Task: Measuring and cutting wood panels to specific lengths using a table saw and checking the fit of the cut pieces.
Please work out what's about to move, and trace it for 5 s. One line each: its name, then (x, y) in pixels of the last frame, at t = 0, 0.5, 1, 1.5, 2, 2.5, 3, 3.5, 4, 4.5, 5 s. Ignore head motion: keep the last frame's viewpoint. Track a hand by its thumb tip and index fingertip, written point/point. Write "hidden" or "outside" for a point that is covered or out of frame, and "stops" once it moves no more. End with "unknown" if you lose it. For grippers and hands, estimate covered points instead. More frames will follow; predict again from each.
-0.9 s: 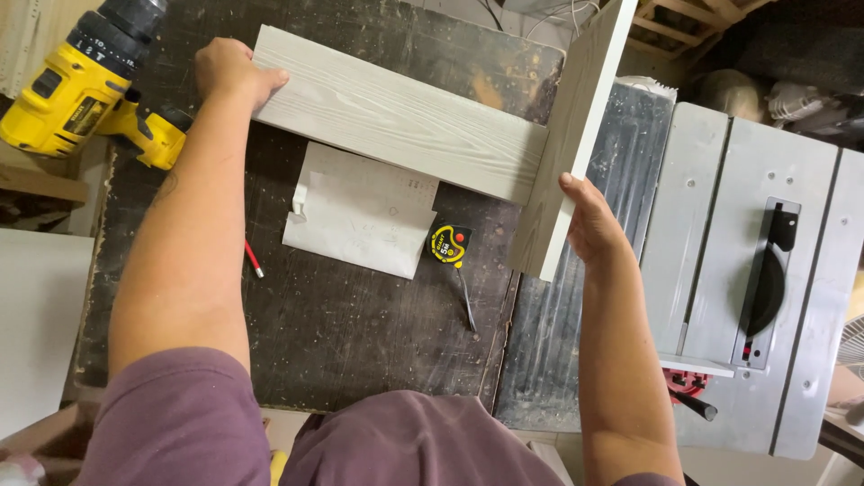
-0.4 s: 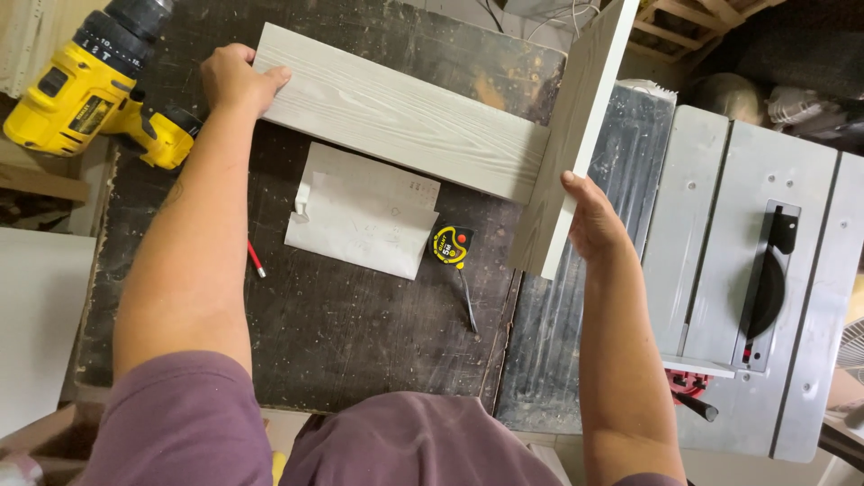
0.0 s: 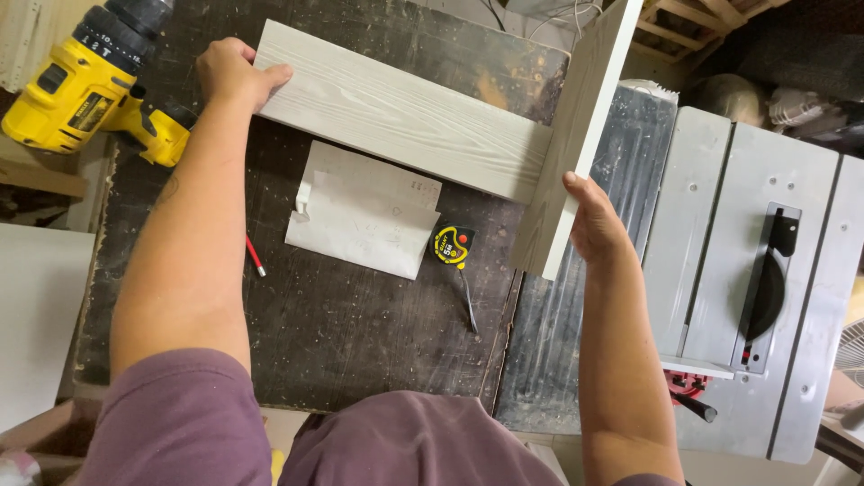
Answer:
white wood-grain panel: (401, 112) (399, 111) (398, 109) (399, 109) (399, 109) (400, 109) (400, 109) (399, 107) (400, 108) (385, 136) (299, 195)
pair of white wood-grain panels: (576, 135) (575, 136) (572, 136) (574, 134) (574, 134) (574, 135) (575, 135) (574, 130) (574, 131) (579, 132) (538, 125)
left hand: (288, 71)/(258, 65) (288, 72)/(258, 81) (288, 72)/(258, 68) (290, 73)/(256, 65) (292, 73)/(251, 59) (290, 71)/(229, 52) (290, 72)/(230, 54) (292, 67)/(257, 32) (310, 86)/(244, 9) (391, 194)/(404, 119) (355, 332)/(300, 267)
right hand: (565, 176)/(555, 164) (564, 174)/(556, 161) (564, 173)/(555, 162) (564, 172)/(567, 167) (565, 172)/(561, 166) (566, 173)/(555, 166) (565, 174)/(561, 169) (566, 169)/(556, 165) (561, 172)/(570, 169) (559, 209)/(578, 178) (508, 215)/(539, 167)

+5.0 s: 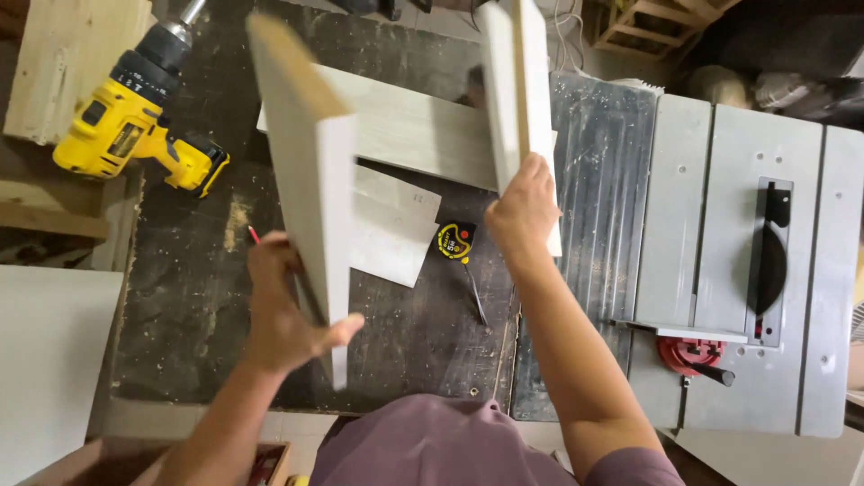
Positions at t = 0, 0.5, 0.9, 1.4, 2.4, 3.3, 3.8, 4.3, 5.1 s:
white wood-grain panel: (308, 196) (401, 300) (521, 358) (569, 356) (590, 345) (636, 352) (662, 353) (666, 354) (678, 355)
pair of white wood-grain panels: (521, 119) (500, 141) (533, 179) stops
red miter gauge with metal fence: (690, 351) (690, 351) (723, 358) (698, 388) (684, 406) (691, 408) (680, 405) (688, 407) (617, 389)
left hand: (367, 319)/(313, 261) (375, 401)/(346, 336) (506, 433)/(490, 373) (575, 407)/(562, 361) (574, 379)/(603, 331) (635, 410)/(640, 330) (657, 412)/(671, 339) (668, 413)/(682, 347) (676, 409)/(708, 351)
right hand: (504, 208)/(529, 159) (495, 224)/(502, 195) (696, 375)/(725, 361) (693, 407)/(698, 399) (680, 432)/(692, 419) (683, 433)/(696, 418) (677, 433)/(685, 416) (687, 438)/(696, 419) (626, 417)/(614, 400)

